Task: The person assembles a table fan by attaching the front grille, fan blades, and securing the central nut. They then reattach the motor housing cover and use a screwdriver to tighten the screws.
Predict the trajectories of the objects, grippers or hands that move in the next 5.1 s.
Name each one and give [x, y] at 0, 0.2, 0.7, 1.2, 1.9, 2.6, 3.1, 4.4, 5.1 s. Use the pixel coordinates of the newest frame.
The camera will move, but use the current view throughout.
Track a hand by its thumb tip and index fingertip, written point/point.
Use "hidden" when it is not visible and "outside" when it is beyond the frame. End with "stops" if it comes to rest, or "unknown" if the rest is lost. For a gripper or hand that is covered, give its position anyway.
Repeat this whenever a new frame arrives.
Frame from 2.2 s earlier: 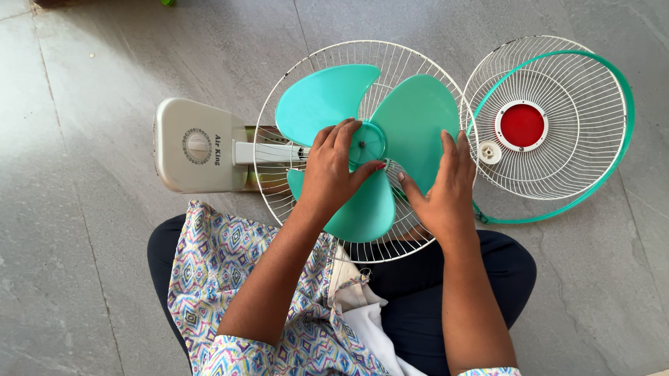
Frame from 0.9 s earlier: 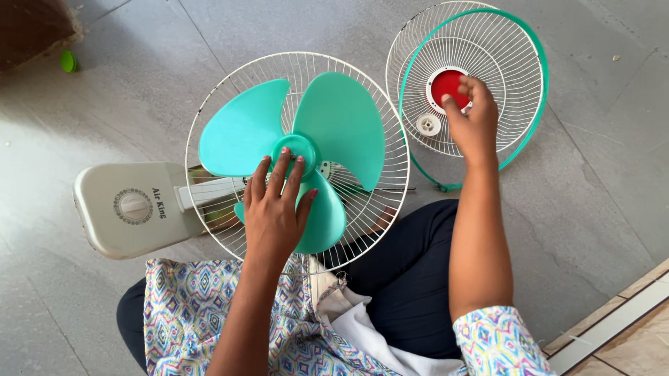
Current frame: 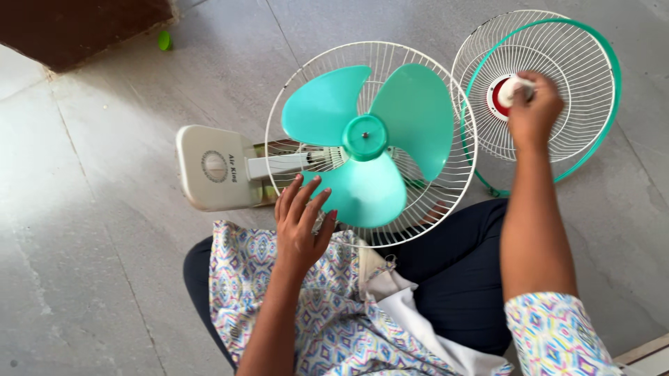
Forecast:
white blade nut: [513, 91] [475, 104] [360, 142] [360, 142] [358, 146] [359, 143] [361, 141] stops
teal fan blades: [365, 137] [363, 140] [362, 146] [360, 150] [360, 150] [363, 147] stops
left hand: [334, 212]/[328, 190] [328, 215]/[324, 196] [339, 225]/[334, 205] [342, 226]/[333, 199] [343, 227]/[336, 202] [344, 225]/[339, 201] [344, 225]/[339, 202] [347, 226]/[342, 202] [342, 224]/[341, 206]
right hand: [516, 86]/[518, 77] [488, 105]/[491, 90] [363, 149]/[366, 128] [356, 146]/[376, 133] [358, 156]/[368, 133] [356, 144]/[379, 133] [356, 148]/[381, 129] [358, 140]/[388, 128] [364, 154]/[384, 134]

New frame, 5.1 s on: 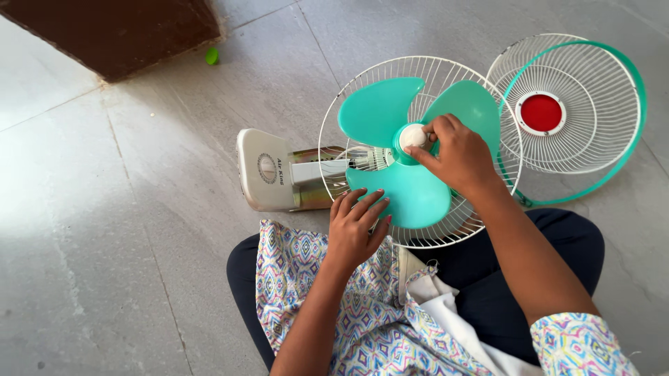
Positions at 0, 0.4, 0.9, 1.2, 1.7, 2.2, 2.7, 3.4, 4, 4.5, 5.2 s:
white blade nut: [413, 138] [417, 140] [418, 149] [414, 147] [417, 148] stops
left hand: [386, 217]/[387, 199] [414, 170]/[403, 144] [427, 160]/[416, 127] [414, 162]/[396, 130] [418, 159]/[396, 128] [422, 156]/[405, 129] [422, 163]/[413, 130] [419, 151]/[413, 134] [419, 155]/[419, 133] [410, 158]/[420, 128] [418, 162]/[414, 128]
right hand: [408, 152]/[427, 133] [470, 126]/[492, 92] [468, 132]/[496, 93] [464, 136]/[496, 94] [464, 137]/[498, 95] stops

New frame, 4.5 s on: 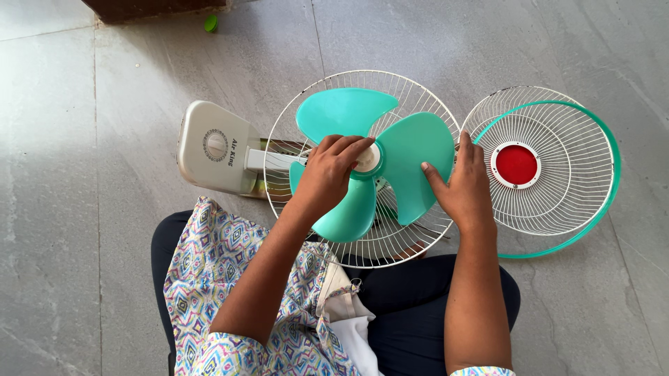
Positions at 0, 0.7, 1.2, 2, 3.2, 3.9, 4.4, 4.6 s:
left hand: [356, 164]/[371, 137] [363, 171]/[365, 135] [361, 175]/[358, 134] [358, 172]/[364, 144] stops

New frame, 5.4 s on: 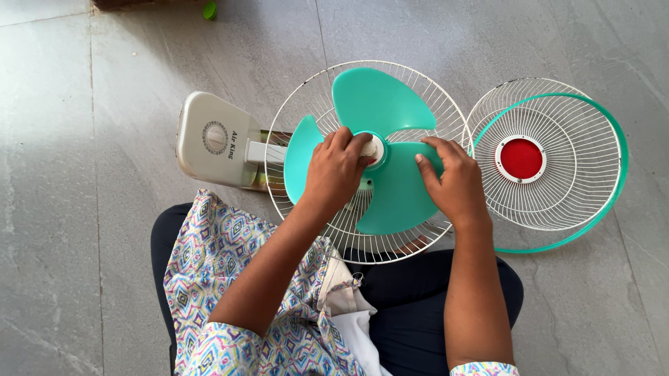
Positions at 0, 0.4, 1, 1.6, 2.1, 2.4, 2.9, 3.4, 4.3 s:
left hand: [371, 158]/[368, 138] [371, 157]/[376, 134] [380, 164]/[360, 147] [384, 166]/[359, 141] [378, 169]/[362, 140] [383, 162]/[357, 145] [385, 147]/[358, 154] [394, 151]/[362, 154] [380, 151]/[359, 148]
right hand: [417, 155]/[424, 139] [417, 159]/[424, 147] [418, 160]/[427, 155] [416, 161]/[426, 157] [414, 162]/[424, 156] [414, 158]/[427, 157] stops

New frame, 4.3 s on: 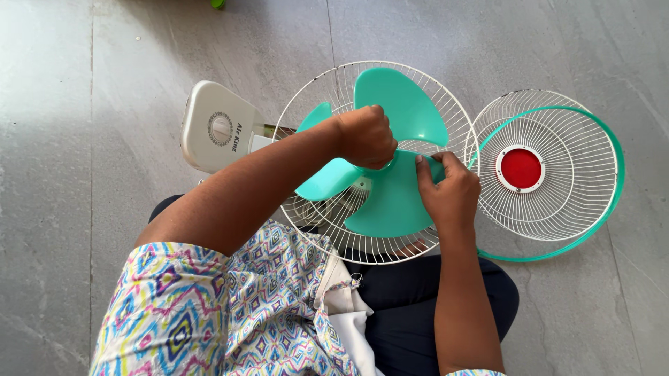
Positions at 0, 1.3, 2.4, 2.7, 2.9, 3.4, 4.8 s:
white blade nut: hidden [377, 132] [390, 22] [403, 18] hidden hidden hidden
teal fan blades: [376, 155] [378, 137] [393, 40] [404, 38] [393, 24] [394, 54] [398, 59]
white table fan body with rear grille: [316, 156] [321, 134] [341, 77] [352, 76] [341, 60] [348, 70] [361, 84]
metal base cover plate: [278, 134] [278, 134] [278, 134] [278, 134] [278, 134] [303, 111] [298, 173]
left hand: [381, 150]/[361, 146] [190, 120]/[190, 106] [255, 170]/[249, 148] [283, 173]/[302, 164] [281, 151]/[255, 125] [268, 115]/[237, 74] [328, 119]/[291, 77]
right hand: [418, 158]/[432, 161] [424, 211]/[456, 195] [487, 54]/[483, 46] [514, 64]/[514, 63] [414, 135]/[424, 137] [306, 186]/[305, 160] [287, 195]/[290, 194]

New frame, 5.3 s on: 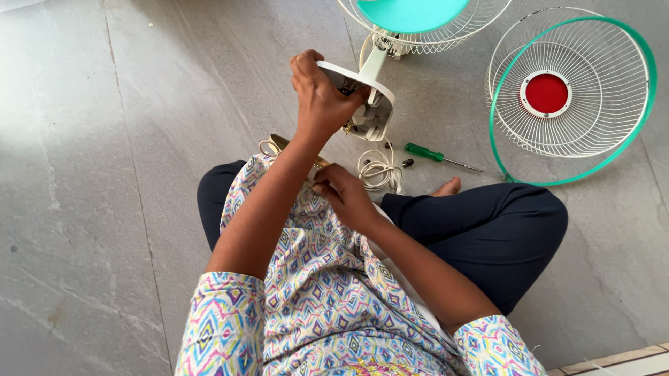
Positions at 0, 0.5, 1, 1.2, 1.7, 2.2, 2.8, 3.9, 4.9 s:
teal fan blades: [413, 13] [420, 13] [423, 18] [422, 19] [422, 19] [422, 19] [422, 19] outside outside
metal base cover plate: [303, 157] [325, 171] [324, 171] [329, 165] [328, 155] [341, 133] [351, 123] [335, 106] [342, 103]
left hand: [367, 86]/[319, 58] [365, 121]/[334, 97] [356, 128]/[331, 92] [339, 128]/[316, 95] [326, 179]/[320, 167] [324, 179]/[320, 169] [332, 183]/[332, 173] [338, 131]/[313, 93] [339, 118]/[322, 88]
right hand: [317, 189]/[318, 183] [346, 173]/[341, 169] [364, 174]/[363, 174] [371, 172]/[370, 173] [360, 180]/[363, 172] [371, 162]/[381, 158] [375, 147]/[386, 146] [369, 145]/[394, 129] [365, 136]/[385, 115]

